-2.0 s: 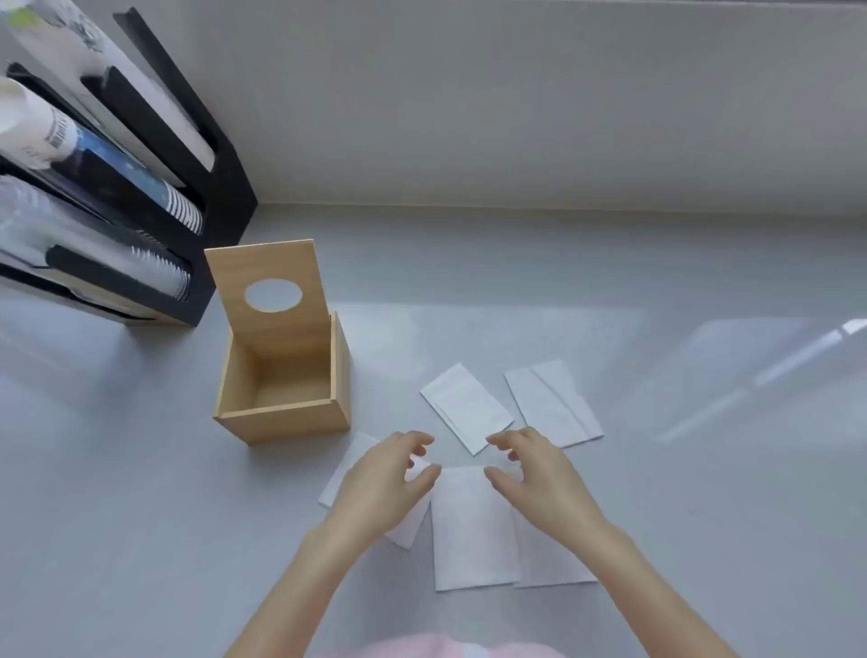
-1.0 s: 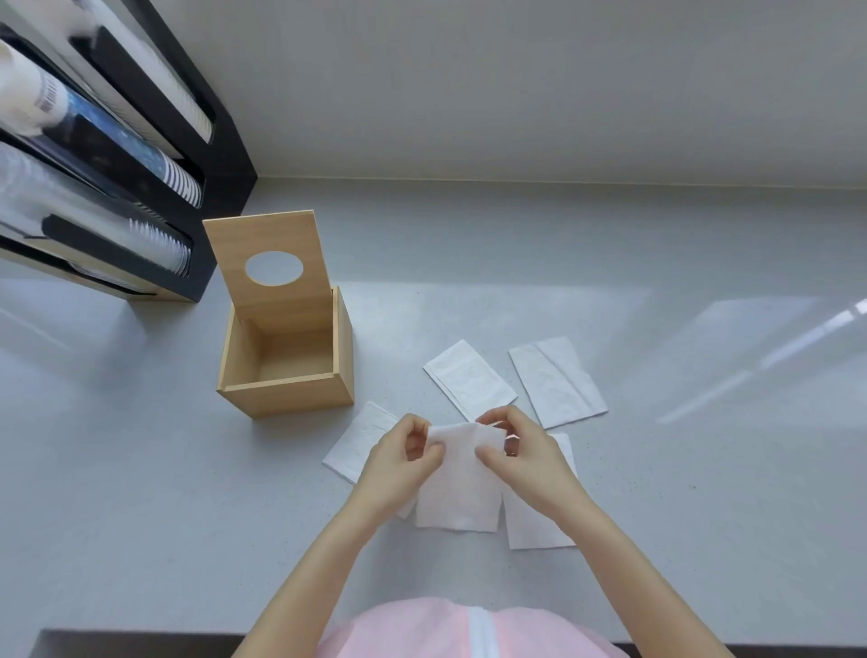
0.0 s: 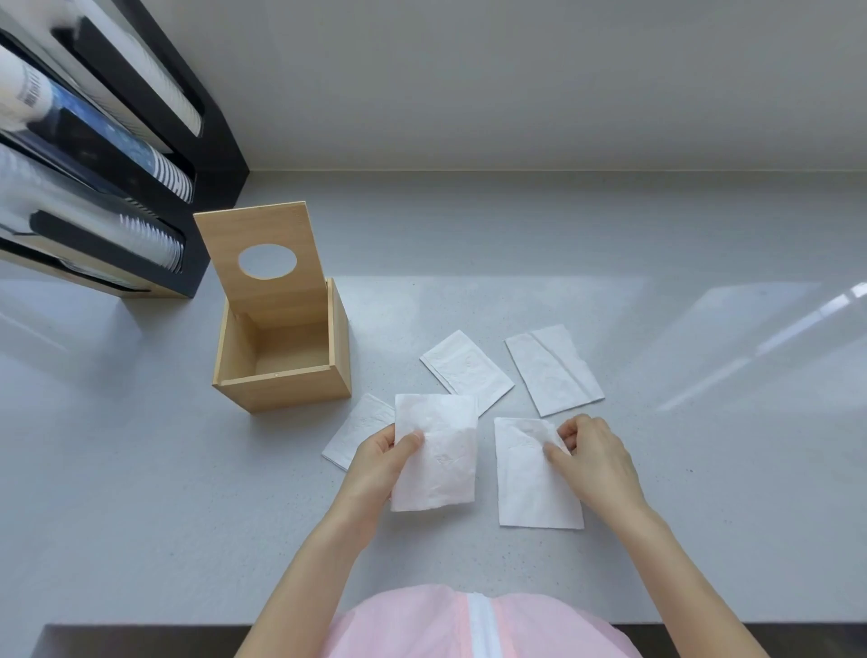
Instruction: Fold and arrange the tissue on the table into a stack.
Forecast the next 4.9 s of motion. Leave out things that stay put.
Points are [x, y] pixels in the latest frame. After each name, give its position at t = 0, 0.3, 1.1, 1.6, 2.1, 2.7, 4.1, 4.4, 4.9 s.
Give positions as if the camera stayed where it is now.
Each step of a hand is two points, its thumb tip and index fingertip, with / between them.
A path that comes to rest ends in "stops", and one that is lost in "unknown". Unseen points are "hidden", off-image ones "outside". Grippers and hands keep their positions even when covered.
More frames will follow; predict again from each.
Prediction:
white folded tissue: [436, 452] [434, 454] [421, 454] [428, 461] [327, 488] [287, 501] [302, 488] [323, 464] [345, 446]
white folded tissue: [536, 472] [527, 471] [460, 460] [423, 468] hidden hidden hidden hidden hidden
white folded tissue: [360, 431] [360, 431] [360, 431] [360, 431] [360, 431] [333, 468] [235, 515] hidden hidden
left hand: [420, 431]/[435, 431] [418, 434]/[434, 434] [419, 421]/[451, 429] [406, 432]/[434, 435] [307, 466]/[333, 464] [268, 478]/[296, 473] [290, 471]/[322, 457] [309, 453]/[334, 439] [331, 435]/[351, 422]
right hand: [550, 437]/[560, 431] [543, 439]/[547, 443] [469, 420]/[455, 410] [443, 426]/[432, 419] [405, 428]/[416, 403] [406, 444]/[403, 440] [330, 487]/[325, 472] [358, 451]/[352, 453] [470, 371]/[491, 352]

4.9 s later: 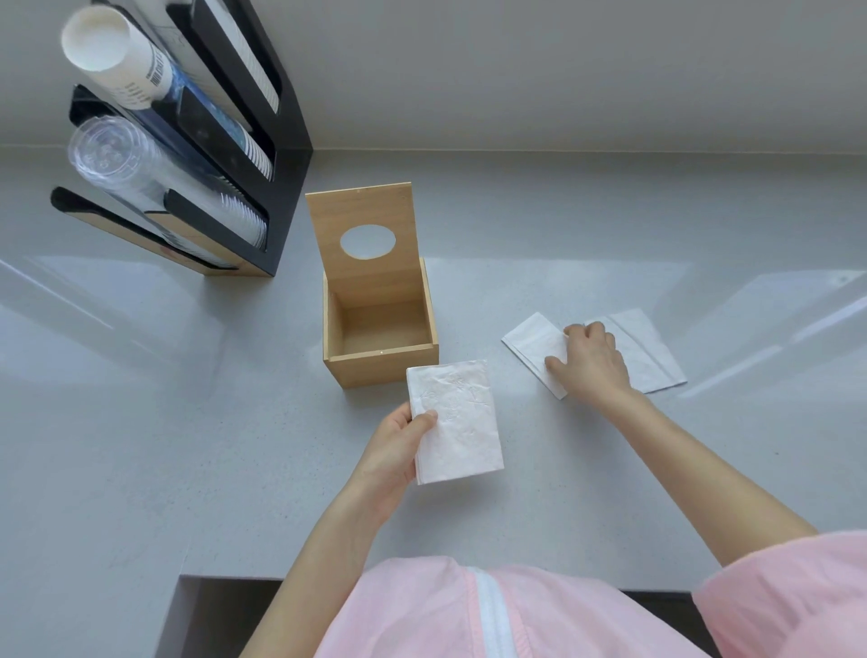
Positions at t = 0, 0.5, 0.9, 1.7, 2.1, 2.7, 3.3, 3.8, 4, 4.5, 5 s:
white folded tissue: [455, 422] [454, 425] [450, 428] [448, 436] [454, 433] [462, 424] [461, 424] [447, 438] [446, 431] [442, 425] [439, 421]
white folded tissue: [540, 350] [544, 358] [520, 356] [451, 434] [457, 431] hidden hidden hidden hidden hidden hidden
white folded tissue: [642, 350] [642, 350] [642, 350] [642, 350] [642, 350] [622, 350] [585, 362] [472, 404] [461, 420] [445, 423] hidden
left hand: [435, 411]/[454, 399] [436, 414]/[454, 402] [429, 417]/[449, 405] [435, 425]/[455, 414] [443, 424]/[459, 410] [448, 413]/[464, 400] [447, 413]/[462, 400] [449, 406]/[468, 396] [445, 407]/[473, 400] [442, 415]/[464, 404] [434, 414]/[454, 399]
right hand: [554, 354]/[571, 335] [556, 363]/[566, 364] [529, 343]/[526, 335] [459, 429]/[455, 427] [483, 405]/[479, 409] [616, 353]/[653, 340] [586, 361]/[598, 342] [463, 409]/[466, 364] [453, 423]/[458, 377] [439, 417]/[450, 379] [439, 410]/[463, 370]

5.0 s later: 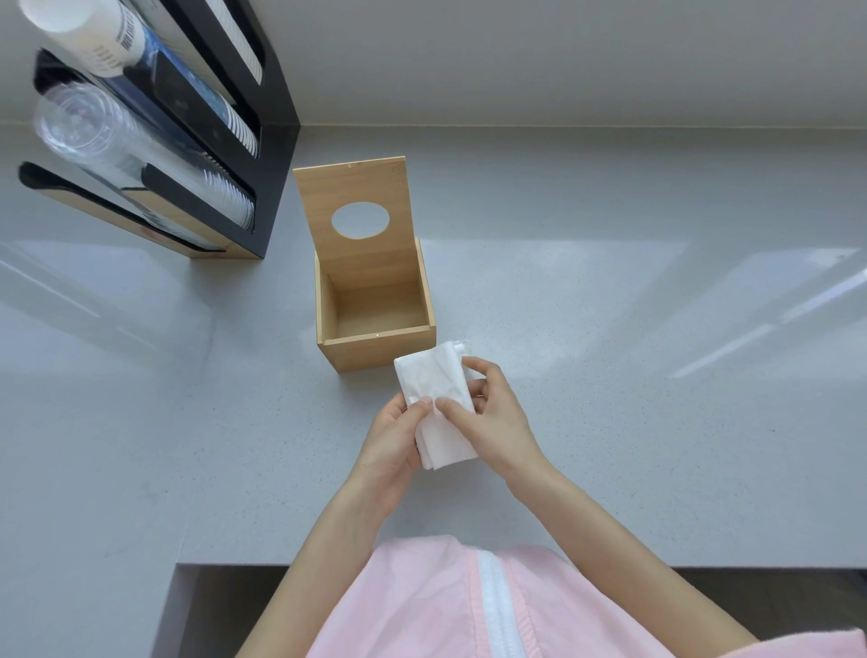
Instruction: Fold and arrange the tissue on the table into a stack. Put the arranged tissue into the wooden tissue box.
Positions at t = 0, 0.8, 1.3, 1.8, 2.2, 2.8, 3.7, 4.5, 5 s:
white folded tissue: [438, 404] [409, 392] [371, 408] [370, 350] [375, 285] [380, 305] [388, 317] [390, 316] [380, 315]
left hand: [432, 397]/[453, 382] [388, 390]/[407, 371] [328, 380]/[341, 378] [317, 333]/[327, 329] [327, 273]/[325, 274] [339, 292]/[332, 292] [361, 293]/[368, 292] [355, 299]/[358, 304] [364, 377]/[357, 320]
right hand: [438, 393]/[461, 352] [423, 404]/[426, 398] [394, 387]/[395, 372] [400, 340]/[397, 341] [403, 261]/[410, 269] [414, 281]/[408, 292] [409, 293]/[399, 298] [410, 305]/[389, 289] [423, 387]/[419, 329]

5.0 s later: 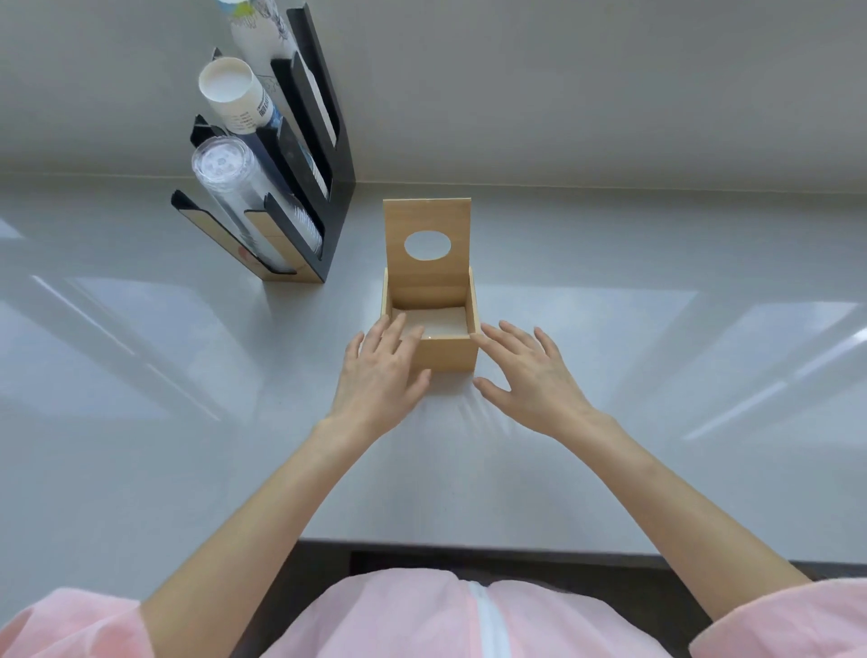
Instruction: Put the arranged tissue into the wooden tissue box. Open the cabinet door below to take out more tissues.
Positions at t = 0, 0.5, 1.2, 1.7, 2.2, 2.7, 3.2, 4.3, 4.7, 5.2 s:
white cabinet door: hidden [444, 561] [444, 561] [444, 561] [444, 561] [434, 557] [438, 581] outside outside outside
left hand: [425, 366]/[418, 321] [466, 474]/[444, 418] [489, 629]/[455, 545] outside/[417, 606] [445, 640]/[425, 580] [459, 592]/[437, 544] [449, 615]/[438, 557] outside outside outside
right hand: [477, 375]/[471, 328] [527, 483]/[518, 426] [561, 627]/[546, 545] outside/[532, 603] [513, 654]/[517, 587] [537, 585]/[545, 535] [552, 600]/[541, 569] outside outside outside

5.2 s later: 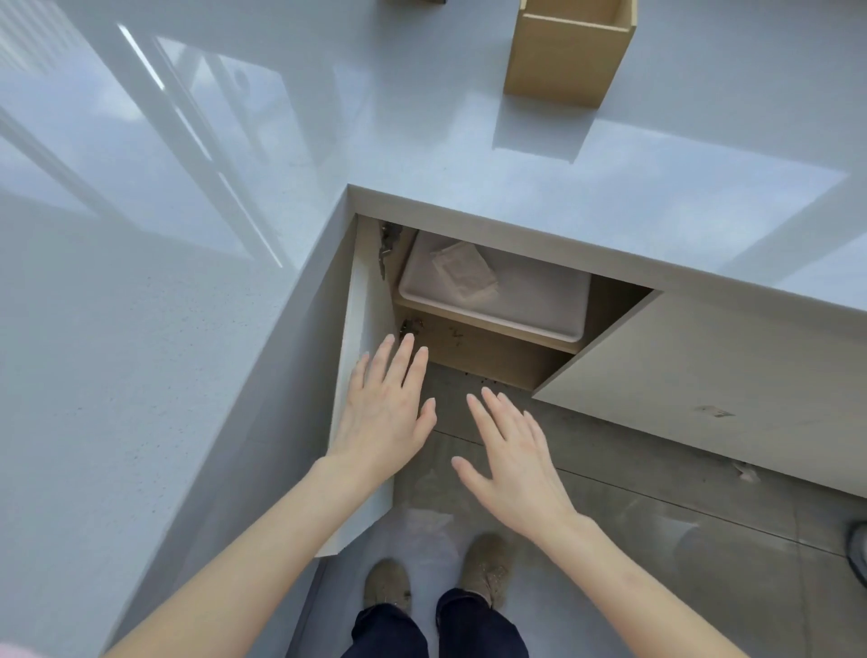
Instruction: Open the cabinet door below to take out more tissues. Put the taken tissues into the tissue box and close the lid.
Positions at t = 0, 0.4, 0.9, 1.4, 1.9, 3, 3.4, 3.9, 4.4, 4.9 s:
thick stack of white tissues: [466, 273] [466, 273] [466, 273] [466, 273] [466, 273] [464, 278] [456, 305] [455, 299] [464, 171] [537, 10]
left hand: [432, 391]/[420, 346] [470, 360]/[451, 309] [448, 328]/[430, 288] [443, 316]/[429, 296] [450, 284]/[436, 282] [464, 285]/[460, 289] [449, 313]/[451, 308] [452, 308]/[445, 304] [460, 190]/[464, 189] [527, 43]/[513, 42]
right hand: [458, 444]/[471, 381] [499, 391]/[508, 336] [478, 348]/[493, 304] [470, 330]/[484, 295] [484, 300]/[494, 275] [472, 295]/[481, 281] [465, 326]/[476, 308] [468, 336]/[484, 313] [502, 232]/[511, 203] [558, 92]/[553, 115]

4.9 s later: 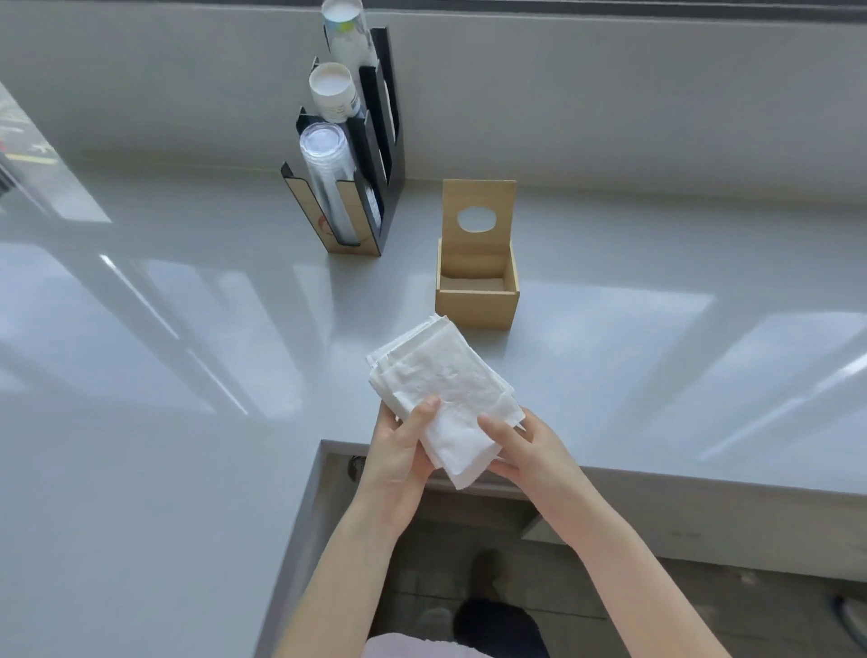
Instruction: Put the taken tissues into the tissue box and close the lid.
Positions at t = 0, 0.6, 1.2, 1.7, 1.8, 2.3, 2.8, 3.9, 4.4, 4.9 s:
thick stack of white tissues: [444, 399] [542, 259] [509, 214] [490, 204] [488, 200] [480, 189] [480, 199] [478, 235] [478, 238] [482, 244]
left hand: [443, 394]/[434, 362] [480, 286]/[482, 294] [465, 270]/[475, 276] [459, 240]/[463, 250] [457, 229]/[465, 247] [464, 237]/[471, 246] [463, 233]/[463, 236] [458, 257]/[453, 248] [452, 266]/[454, 259] [458, 274]/[453, 280]
right hand: [471, 412]/[473, 400] [540, 309]/[535, 303] [529, 256]/[503, 254] [535, 252]/[511, 241] [540, 250]/[517, 240] [527, 217]/[480, 224] [501, 240]/[490, 240] [508, 264]/[502, 263] [513, 265]/[506, 265] [510, 284]/[505, 298]

